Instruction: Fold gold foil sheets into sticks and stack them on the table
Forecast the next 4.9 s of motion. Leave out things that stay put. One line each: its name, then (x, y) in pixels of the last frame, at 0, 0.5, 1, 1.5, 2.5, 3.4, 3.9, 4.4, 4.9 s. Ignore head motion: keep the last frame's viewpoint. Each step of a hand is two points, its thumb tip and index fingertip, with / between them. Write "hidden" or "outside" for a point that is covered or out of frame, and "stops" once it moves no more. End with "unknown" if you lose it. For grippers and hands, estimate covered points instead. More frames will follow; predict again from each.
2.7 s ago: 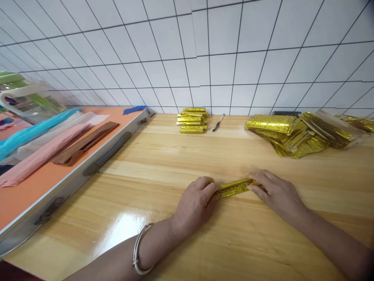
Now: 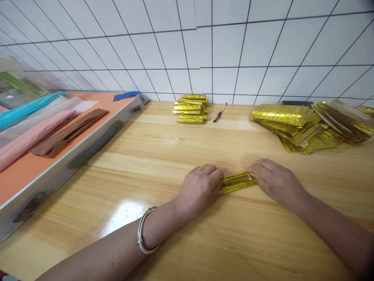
left hand: (220, 179)/(220, 182) (219, 176)/(217, 178) (219, 176)/(215, 177) (221, 182)/(219, 182) (219, 187)/(218, 189) (220, 189)/(219, 190) (218, 185)/(220, 189) (220, 185)/(221, 187) (221, 185)/(226, 182)
right hand: (255, 173)/(249, 174) (253, 170)/(249, 167) (254, 169)/(249, 167) (259, 173)/(255, 174) (259, 181)/(252, 179) (265, 196)/(257, 185) (259, 184)/(265, 189) (259, 184)/(263, 185) (258, 176)/(262, 180)

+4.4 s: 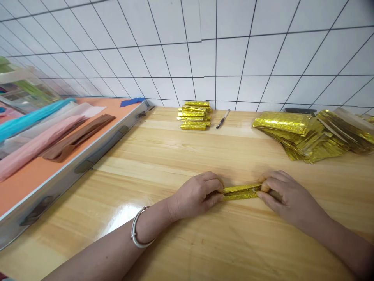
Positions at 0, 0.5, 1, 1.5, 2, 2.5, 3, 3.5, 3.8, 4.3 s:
folded gold foil sheet: (241, 191) (241, 187) (242, 184) (243, 186) (241, 188) (240, 190) (239, 191) stops
left hand: (222, 195)/(223, 196) (223, 194)/(228, 191) (229, 196)/(232, 192) (227, 199)/(233, 194) (222, 200)/(227, 195) (222, 205)/(229, 196) (220, 205)/(228, 196) (219, 206)/(226, 199) (220, 205)/(224, 201) (220, 204)/(225, 198)
right hand: (262, 193)/(266, 195) (261, 185)/(265, 190) (258, 181)/(262, 183) (259, 186)/(252, 177) (259, 192)/(257, 188) (260, 191)/(256, 190) (260, 189)/(254, 190) (259, 191)/(251, 189) (259, 192)/(250, 190) (260, 197)/(251, 195)

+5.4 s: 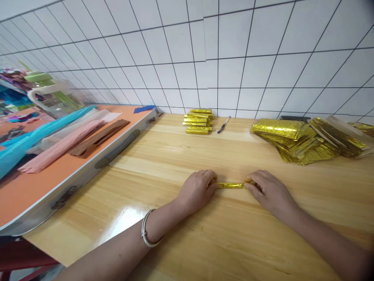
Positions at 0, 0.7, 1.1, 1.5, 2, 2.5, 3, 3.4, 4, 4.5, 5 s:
folded gold foil sheet: (231, 185) (235, 191) (234, 191) (236, 199) (240, 199) (237, 198) (240, 191) (241, 187) (239, 185) (233, 182) (236, 192)
left hand: (218, 184)/(216, 182) (217, 192)/(215, 196) (222, 193)/(223, 190) (229, 200)/(228, 202) (228, 199)/(230, 203) (222, 197)/(223, 200) (217, 191)/(230, 189) (212, 189)/(230, 184) (216, 185)/(229, 180) (228, 177)/(224, 174) (244, 197)/(235, 197)
right hand: (249, 184)/(248, 184) (252, 190)/(251, 190) (258, 192)/(253, 201) (245, 203)/(243, 205) (250, 199)/(251, 210) (250, 199)/(250, 209) (253, 195)/(255, 201) (257, 192)/(251, 194) (256, 191)/(256, 196) (245, 190)/(253, 202) (240, 198)/(248, 209)

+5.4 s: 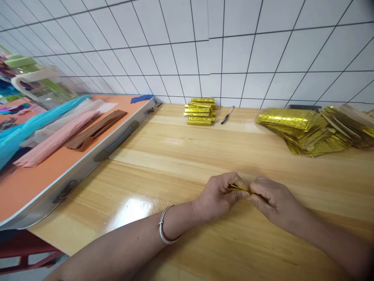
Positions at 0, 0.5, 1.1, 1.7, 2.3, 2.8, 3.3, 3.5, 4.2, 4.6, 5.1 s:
folded gold foil sheet: (244, 190) (249, 187) (247, 183) (249, 174) (249, 174) (248, 174) (247, 184) (247, 185) (249, 188) (246, 178) (248, 168)
left hand: (252, 194)/(245, 195) (248, 185)/(239, 186) (237, 178)/(237, 183) (230, 171)/(229, 178) (229, 177)/(224, 181) (219, 175)/(223, 178) (237, 191)/(230, 187) (236, 189)/(230, 192) (229, 186)/(236, 189) (226, 177)/(230, 177) (228, 172)/(227, 174)
right hand: (250, 193)/(261, 205) (256, 190)/(267, 203) (257, 186)/(260, 196) (269, 177)/(264, 182) (271, 176)/(268, 177) (271, 177)/(278, 184) (270, 183)/(269, 189) (262, 186)/(257, 187) (262, 189)/(256, 191) (267, 182)/(258, 181) (269, 171)/(261, 166)

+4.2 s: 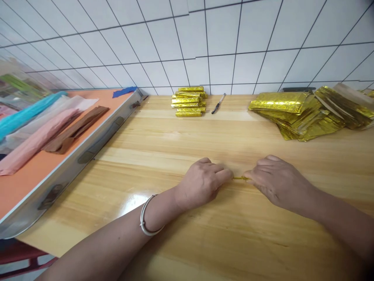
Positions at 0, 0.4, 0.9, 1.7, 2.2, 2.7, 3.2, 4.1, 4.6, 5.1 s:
folded gold foil sheet: (239, 178) (236, 168) (238, 158) (260, 162) (253, 175) (251, 175) (257, 175) (260, 162) (260, 161) (259, 164)
left hand: (219, 178)/(226, 180) (216, 169)/(221, 169) (217, 164)/(217, 166) (257, 175)/(248, 167) (245, 162)/(249, 149) (248, 165)/(247, 153) (247, 160)/(238, 156) (247, 160)/(238, 158) (250, 158)/(241, 157) (248, 156)/(246, 154)
right hand: (252, 179)/(247, 181) (256, 171)/(249, 170) (259, 159)/(251, 155) (254, 168)/(249, 169) (253, 183)/(252, 186) (251, 181)/(250, 184) (256, 169)/(249, 172) (265, 165)/(254, 154) (265, 162)/(256, 154) (261, 162)/(256, 158)

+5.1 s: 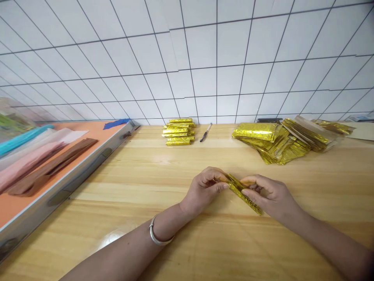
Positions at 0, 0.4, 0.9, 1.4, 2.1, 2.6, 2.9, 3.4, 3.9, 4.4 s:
folded gold foil sheet: (243, 193) (243, 196) (240, 191) (241, 191) (240, 192) (240, 181) (237, 170) (242, 176) (242, 193) (236, 196)
left hand: (231, 186)/(229, 184) (231, 186)/(228, 184) (230, 183)/(224, 185) (231, 183)/(224, 186) (227, 179)/(222, 175) (227, 182)/(223, 172) (222, 174)/(216, 167) (234, 190)/(226, 186) (239, 209)/(232, 202) (237, 206)/(241, 195)
right hand: (245, 190)/(240, 186) (243, 193)/(240, 191) (245, 193)/(241, 190) (245, 195)/(240, 191) (245, 199)/(235, 189) (251, 185)/(250, 168) (261, 175)/(264, 167) (262, 174)/(262, 166) (257, 190)/(250, 181) (250, 202)/(240, 195)

